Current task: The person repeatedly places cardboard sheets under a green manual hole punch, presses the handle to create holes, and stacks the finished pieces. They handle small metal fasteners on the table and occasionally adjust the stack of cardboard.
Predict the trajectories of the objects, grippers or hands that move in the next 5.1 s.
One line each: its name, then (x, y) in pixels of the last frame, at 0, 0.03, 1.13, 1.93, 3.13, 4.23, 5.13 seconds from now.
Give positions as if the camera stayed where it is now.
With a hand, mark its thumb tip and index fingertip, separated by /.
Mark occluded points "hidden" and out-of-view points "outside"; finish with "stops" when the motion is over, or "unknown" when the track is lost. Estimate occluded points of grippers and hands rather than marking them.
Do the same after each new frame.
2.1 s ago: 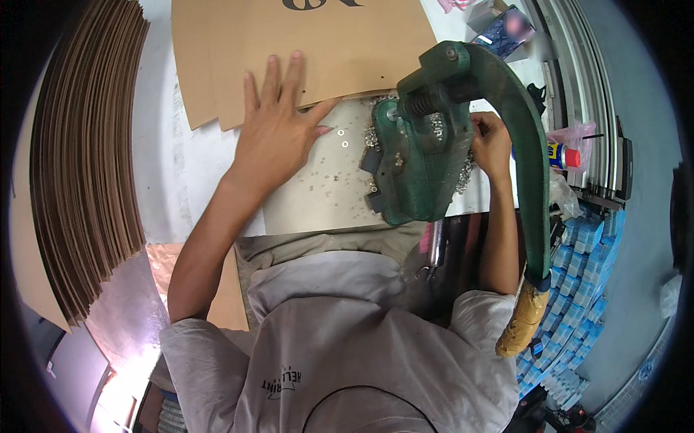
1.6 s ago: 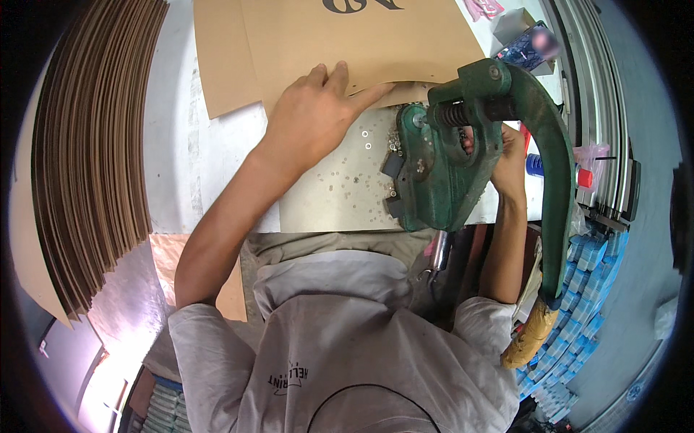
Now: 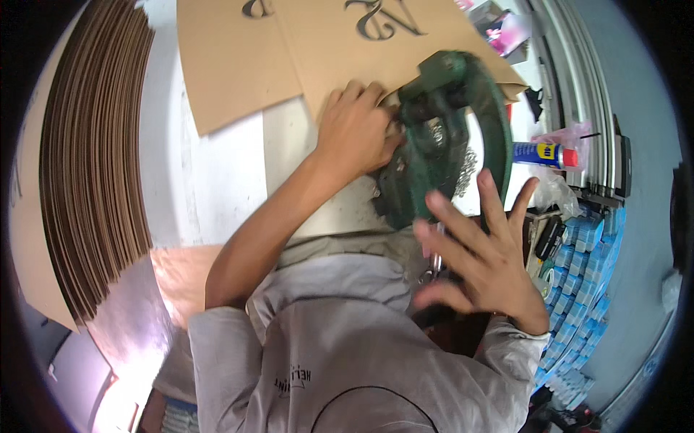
brown paper bag with logo: (380, 43) (381, 33) (285, 23) (288, 34) (324, 58) (308, 25) (367, 39)
green press lever with taped grip: (494, 168) (504, 161) (524, 167) (524, 167) (485, 165) (530, 166) (530, 166)
left hand: (394, 126)/(391, 109) (390, 125)/(387, 108) (316, 96)/(301, 81) (327, 82)/(334, 75) (389, 125)/(389, 106) (291, 108)/(331, 80) (382, 117)/(389, 99)
right hand: (447, 257)/(440, 213) (469, 273)/(467, 221) (453, 132)/(451, 125) (405, 122)/(407, 98) (432, 270)/(435, 236) (448, 124)/(447, 123) (436, 107)/(429, 102)

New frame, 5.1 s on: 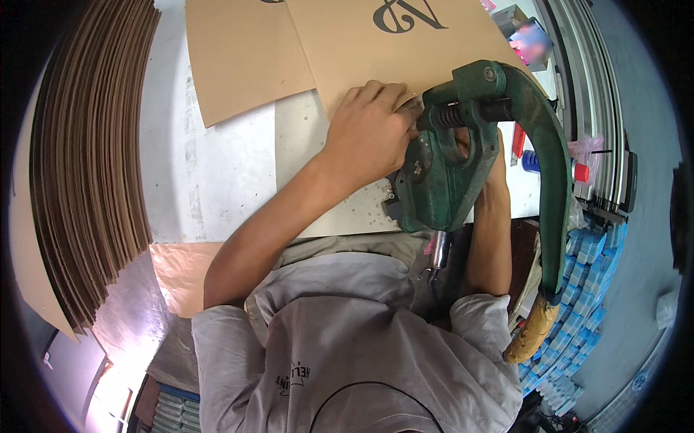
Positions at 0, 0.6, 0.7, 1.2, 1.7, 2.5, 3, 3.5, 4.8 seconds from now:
brown paper bag with logo: (396, 43) (408, 51) (399, 46) (112, 37) hidden hidden hidden hidden hidden
brown paper bag with logo: (244, 54) (244, 54) (244, 54) (244, 54) (244, 54) (244, 54) (307, 20) (314, 34) outside
green press lever with taped grip: (555, 189) (515, 181) (530, 190) (555, 197) stops
left hand: (403, 126)/(411, 109) (409, 140)/(409, 121) (401, 136)/(405, 119) (58, 140)/(67, 127) (54, 332)/(47, 315) (264, 146)/(249, 126) (337, 74)/(332, 47) (349, 78)/(368, 67) (320, 25)/(365, 4)
right hand: (456, 120)/(449, 114) (461, 320)/(465, 255) (470, 348)/(478, 272) (476, 164)/(475, 153) (473, 154)/(473, 150) (436, 129)/(437, 115) (424, 147)/(435, 113) (452, 99)/(438, 95) (431, 78)/(422, 81)

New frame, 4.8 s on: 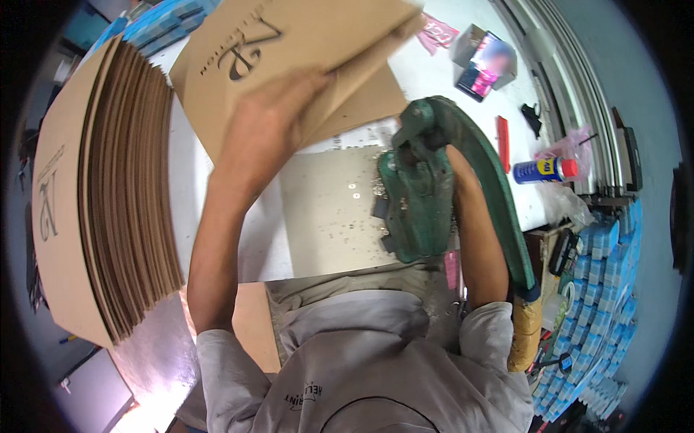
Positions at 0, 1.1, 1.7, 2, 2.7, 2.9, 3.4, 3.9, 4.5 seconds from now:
brown paper bag with logo: (293, 60) (328, 123) (326, 131) (326, 119) (312, 111) (313, 110) (348, 105) (359, 109) (372, 108)
green press lever with taped grip: (503, 208) (503, 208) (487, 209) (485, 223) (506, 191) stops
left hand: (295, 103)/(323, 79) (395, 173)/(392, 162) (396, 170)/(391, 155) (383, 176)/(388, 161) (294, 175)/(323, 145) (284, 172)/(317, 143) (327, 162)/(348, 143) (350, 174)/(365, 157) (390, 175)/(390, 162)
right hand: (406, 121)/(401, 125) (431, 158)/(426, 156) (438, 309)/(441, 251) (517, 356)/(502, 265) (466, 158)/(464, 156) (436, 167)/(435, 158) (425, 166)/(423, 151) (433, 156)/(427, 153) (437, 160)/(432, 158)

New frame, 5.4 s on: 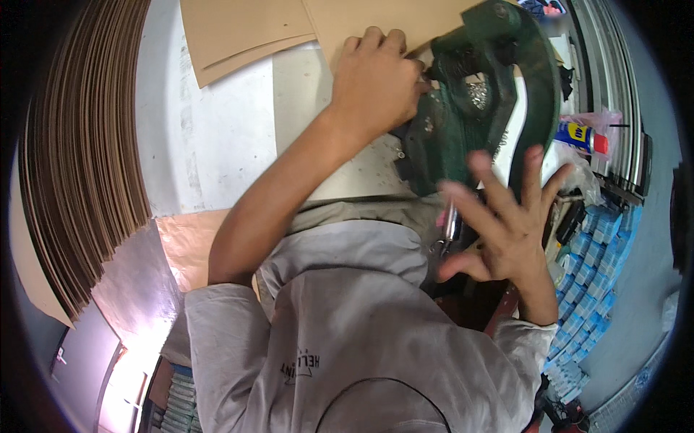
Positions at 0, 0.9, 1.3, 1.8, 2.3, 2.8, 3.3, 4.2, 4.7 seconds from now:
brown paper bag with logo: (396, 19) outside outside outside outside (339, 19) (331, 28) (354, 4) (397, 1)
green press lever with taped grip: (536, 135) (582, 148) (582, 148) (582, 148) (582, 148) (582, 148) (548, 134) (583, 146) (583, 146)
left hand: (419, 88)/(413, 69) outside (336, 56)/(318, 51) (292, 32)/(292, 7) (352, 54)/(389, 36) (414, 87)/(416, 70) (402, 80)/(408, 60) (336, 71)/(364, 47) (412, 85)/(415, 65)
right hand: (459, 256)/(481, 184) (483, 112)/(482, 105) (446, 82)/(444, 77) (457, 89)/(458, 73) (459, 57)/(446, 48) (462, 96)/(455, 93) (479, 253)/(485, 201) (435, 96)/(442, 68) (460, 78)/(453, 74)

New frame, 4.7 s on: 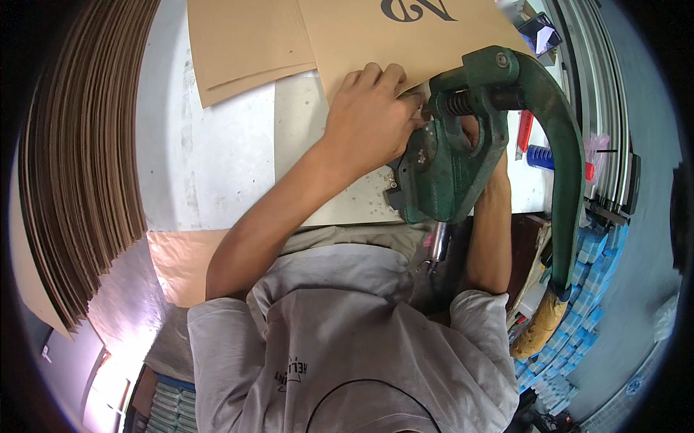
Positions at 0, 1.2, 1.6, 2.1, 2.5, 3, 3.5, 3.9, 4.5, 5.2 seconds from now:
brown paper bag with logo: (403, 35) (108, 15) hidden hidden hidden hidden hidden hidden hidden hidden
brown paper bag with logo: (249, 41) (249, 41) (249, 41) (249, 41) outside (326, 6) (339, 48) (339, 49) (336, 49) (333, 60)
green press lever with taped grip: (567, 179) (567, 179) (567, 179) (567, 179) (567, 179) (567, 179) (567, 179) (567, 179) (567, 179) (529, 177)
left hand: (410, 118)/(414, 98) (31, 160)/(31, 147) unknown
right hand: (455, 111)/(449, 107) (481, 152)/(479, 147) (477, 145)/(477, 139) (428, 123)/(434, 100) (420, 120)/(425, 98) (450, 105)/(442, 99) (455, 118)/(448, 110) (452, 121)/(448, 114) (448, 123)/(445, 118) (472, 312)/(468, 255)

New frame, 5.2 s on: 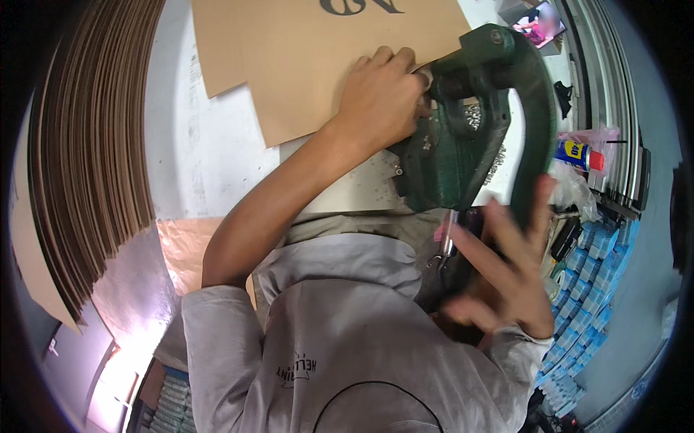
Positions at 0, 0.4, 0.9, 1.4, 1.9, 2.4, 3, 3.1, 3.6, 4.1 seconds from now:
brown paper bag with logo: (338, 49) (338, 22) (330, 3) (329, 13) (407, 21) (402, 16) outside outside outside outside
green press lever with taped grip: (536, 157) (574, 172) (574, 172) (574, 172) (574, 172) (568, 168) (565, 187) stops
left hand: (418, 104)/(417, 81) (396, 78)/(400, 62) (321, 99)/(337, 65) (313, 81)/(335, 64) (412, 100)/(421, 81) (418, 106)/(418, 85) (317, 12)/(324, 3) outside (349, 76)/(338, 72) (344, 66)/(354, 43)
right hand: (478, 303)/(475, 243) (516, 112)/(515, 99) (493, 104)/(496, 105) (434, 115)/(438, 93) (461, 97)/(452, 99) (611, 258)/(615, 200) (493, 134)/(494, 117) (485, 137)/(486, 123) (482, 130)/(482, 120) (435, 100)/(439, 78)

